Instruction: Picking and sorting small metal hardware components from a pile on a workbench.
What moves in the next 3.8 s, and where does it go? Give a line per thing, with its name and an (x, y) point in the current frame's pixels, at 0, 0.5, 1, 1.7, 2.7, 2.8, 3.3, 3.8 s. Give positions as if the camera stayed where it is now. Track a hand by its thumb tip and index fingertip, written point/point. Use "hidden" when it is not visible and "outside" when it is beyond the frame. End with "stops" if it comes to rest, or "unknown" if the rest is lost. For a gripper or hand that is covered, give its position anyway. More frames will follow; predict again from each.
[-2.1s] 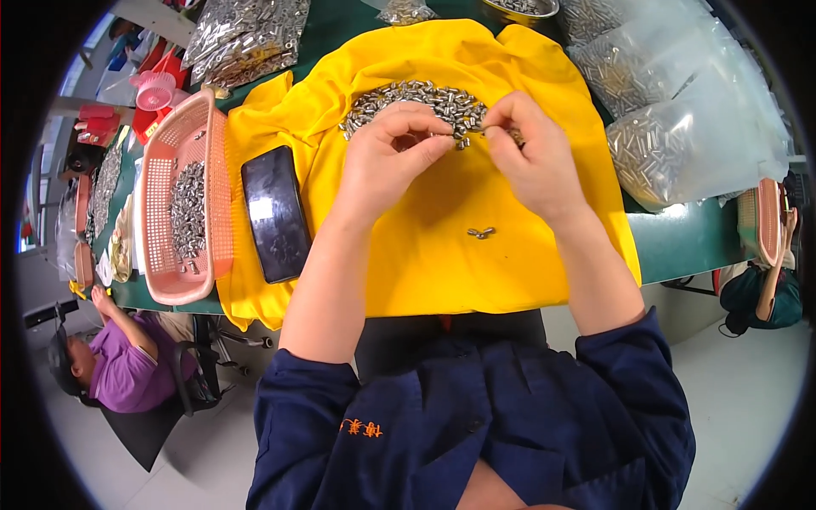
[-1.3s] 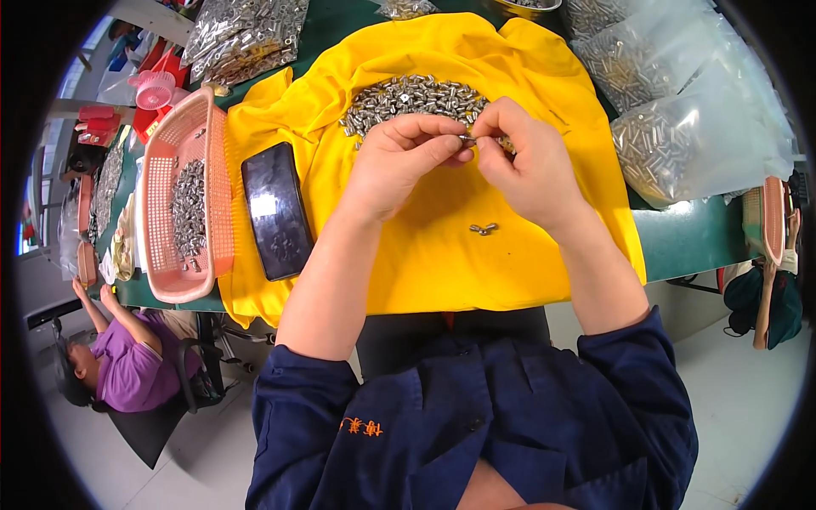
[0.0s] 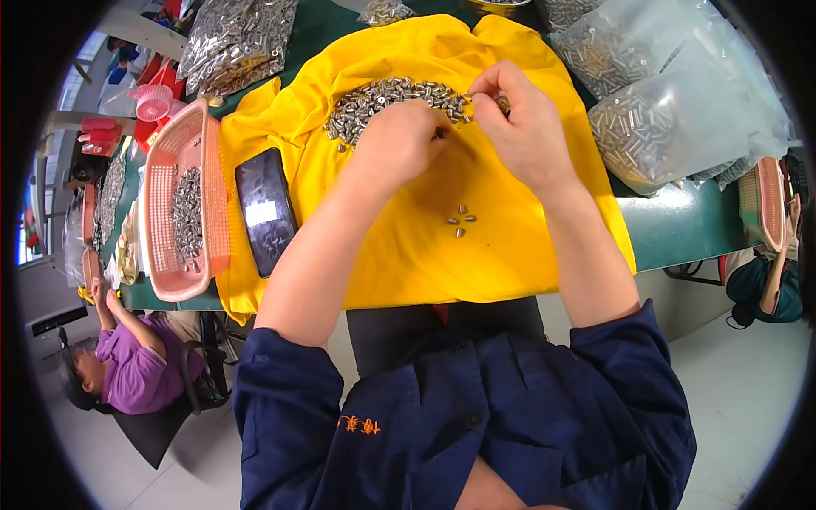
thin metal pin tool: (467, 97) (455, 108) (464, 98) (444, 134) (455, 121) (447, 122) (443, 131) (441, 135)
small silver metal cap: hidden (462, 168) (451, 154) (435, 134) hidden hidden hidden hidden
left hand: (440, 138)/(443, 132) (423, 139)/(425, 131) (470, 181)/(478, 178) (429, 137)/(435, 125) (430, 140)/(436, 126) (422, 135)/(429, 121) (420, 132)/(427, 120) (428, 134)/(432, 124)
right hand: (480, 98)/(481, 91) (473, 108)/(472, 102) (478, 101)/(477, 95) (457, 131)/(457, 126) (466, 118)/(466, 115) (462, 120)/(463, 116) (454, 129)/(453, 126) (453, 135)/(454, 129)

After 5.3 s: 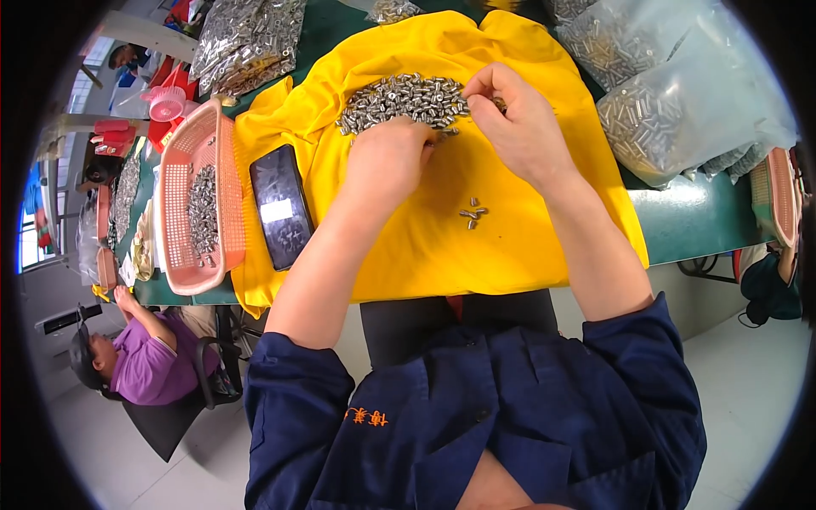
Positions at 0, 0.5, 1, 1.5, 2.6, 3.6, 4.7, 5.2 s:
thin metal pin tool: hidden (455, 127) (448, 132) (460, 108) (447, 127) (461, 98) (447, 132) (453, 121)
left hand: (426, 149)/(424, 140) (436, 131)/(439, 118) (439, 137)/(441, 128) (431, 139)/(435, 125) (427, 127)/(429, 117) (445, 140)/(449, 130) (443, 137)/(443, 126) (427, 122)/(432, 110)

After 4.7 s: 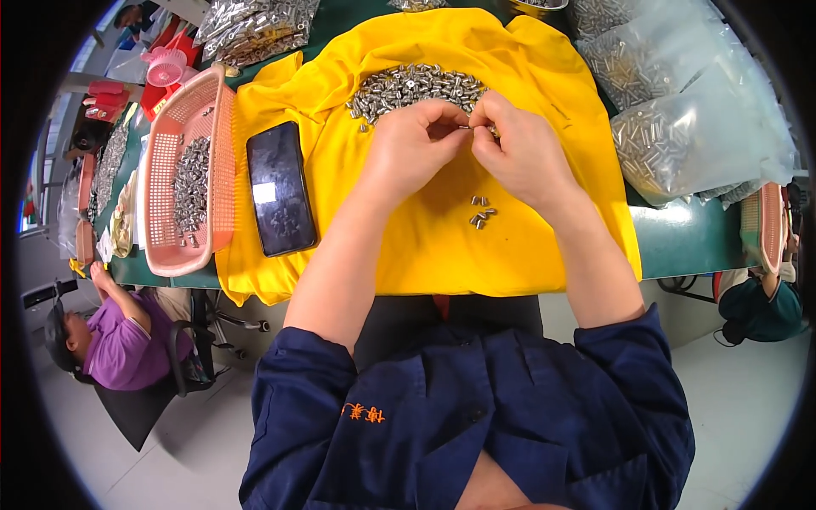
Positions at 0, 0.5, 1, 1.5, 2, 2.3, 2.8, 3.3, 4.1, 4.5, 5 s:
thin metal pin tool: (468, 127) (477, 117) (479, 119) (475, 125) (474, 123) (477, 122) (475, 129) (464, 143) (476, 121) (476, 110) (471, 118)
small silver metal cap: hidden (460, 110) (471, 120) (470, 126) (469, 124) (472, 125) (467, 133) hidden hidden hidden hidden
left hand: (461, 132)/(461, 121) (449, 115)/(455, 103) (458, 120)/(465, 109) (462, 123)/(466, 115) (460, 123)/(467, 114) (465, 127)/(470, 117) (455, 133)/(463, 121) (455, 145)/(452, 137) (407, 143)/(418, 144) (445, 99)/(465, 92) (442, 121)/(447, 108)
right hand: (485, 128)/(488, 124) (491, 117)/(492, 114) (491, 119)/(491, 116) (487, 126)/(491, 123) (485, 123)/(489, 117) (487, 125)/(490, 120) (486, 129)/(489, 121) (477, 147)/(481, 138) (491, 127)/(490, 121) (491, 114)/(489, 109) (489, 120)/(489, 115)

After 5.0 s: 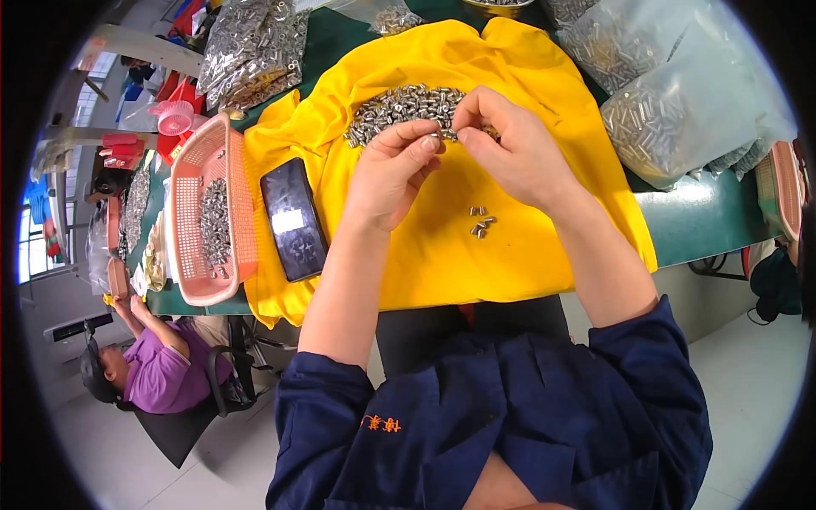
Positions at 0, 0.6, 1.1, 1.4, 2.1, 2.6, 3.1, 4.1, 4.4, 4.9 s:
thin metal pin tool: (453, 134) (455, 145) (462, 139) (485, 112) (453, 146) (485, 81) (478, 91) (460, 138) (459, 146) (462, 131)
left hand: (429, 140)/(433, 127) (439, 147)/(442, 134) (454, 155)/(444, 154) (381, 132)/(382, 127) outside (419, 109)/(421, 99) (455, 147)/(455, 137) (444, 141)/(450, 129) (448, 145)/(452, 138) (436, 137)/(439, 120)
right hand: (470, 133)/(470, 127) (465, 143)/(466, 139) (469, 136)/(466, 134) (494, 114)/(491, 112) (467, 149)/(464, 140) (498, 89)/(498, 84) (490, 95)/(491, 91) (471, 136)/(472, 131) (470, 142)/(471, 138) (474, 130)/(474, 124)

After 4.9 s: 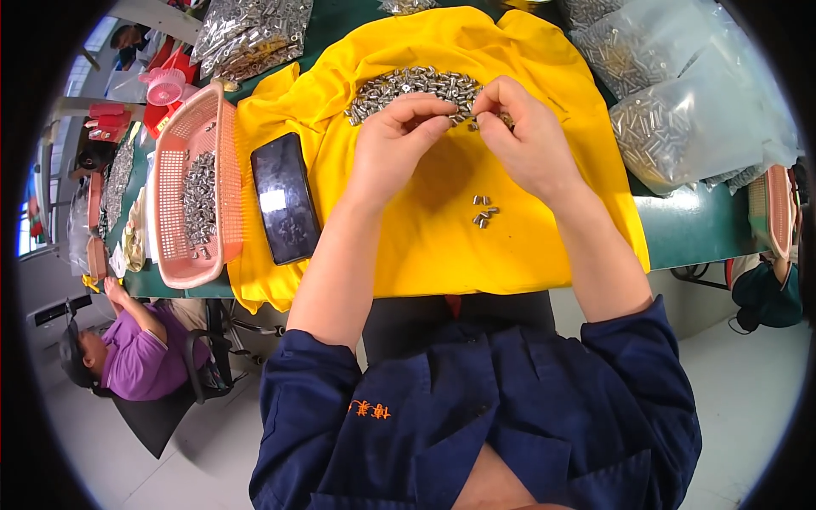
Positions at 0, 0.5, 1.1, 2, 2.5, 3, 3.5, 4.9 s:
thin metal pin tool: (472, 117) (468, 124) (484, 110) (514, 76) (514, 74) (470, 118) (468, 127) (471, 120)
small silver metal cap: (453, 117) (461, 126) (427, 97) hidden hidden hidden hidden hidden
left hand: (441, 121)/(446, 104) (443, 122)/(450, 112) (416, 101)/(418, 91) (417, 13)/(422, 4) (467, 134)/(474, 125) (451, 124)/(453, 110) (457, 132)/(458, 120) (439, 115)/(445, 105)
right hand: (484, 117)/(484, 111) (482, 123)/(482, 119) (489, 111)/(487, 108) (524, 81)/(523, 78) (521, 78)/(521, 74) (483, 119)/(481, 115) (481, 129)/(482, 124) (484, 122)/(484, 115)

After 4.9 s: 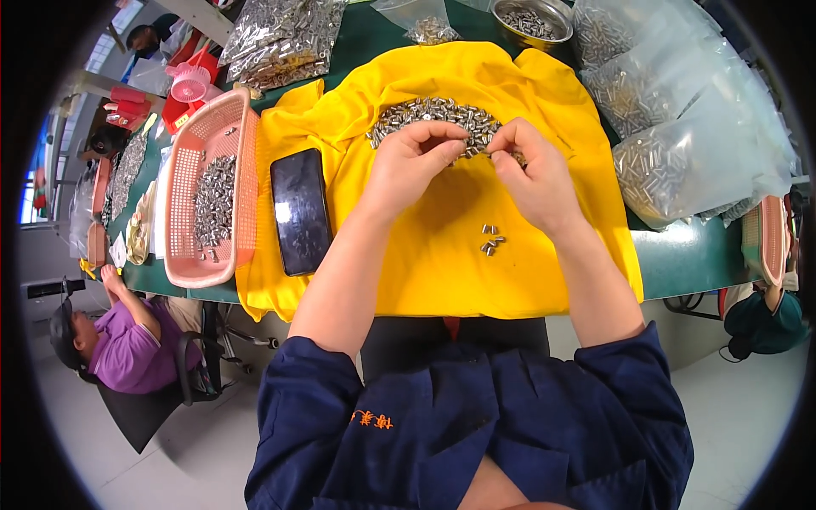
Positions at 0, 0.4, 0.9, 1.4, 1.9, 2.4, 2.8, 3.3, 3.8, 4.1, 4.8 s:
thin metal pin tool: (486, 153) (485, 153) (484, 159) (504, 124) (487, 121) (509, 121) (524, 121) (541, 122) (479, 135) (481, 140) (545, 151)
small silver metal cap: (465, 142) (477, 153) (479, 158) hidden hidden hidden hidden hidden hidden hidden hidden
left hand: (456, 146)/(462, 137) (461, 151)/(468, 142) (469, 156)/(471, 149) (460, 194)/(465, 184) (493, 236)/(496, 220) (435, 163)/(431, 154) (459, 162)/(457, 159) (473, 160)/(472, 159) (442, 158)/(440, 154) (451, 152)/(447, 145) (470, 145)/(470, 137)
right hand: (497, 156)/(498, 149) (496, 155)/(495, 151) (495, 159)/(496, 154) (513, 129)/(509, 127) (495, 126)/(493, 123) (469, 132)/(469, 129) (510, 130)/(506, 124) (541, 127)/(538, 122) (489, 139)/(488, 134) (490, 144)/(490, 138) (557, 157)/(556, 151)

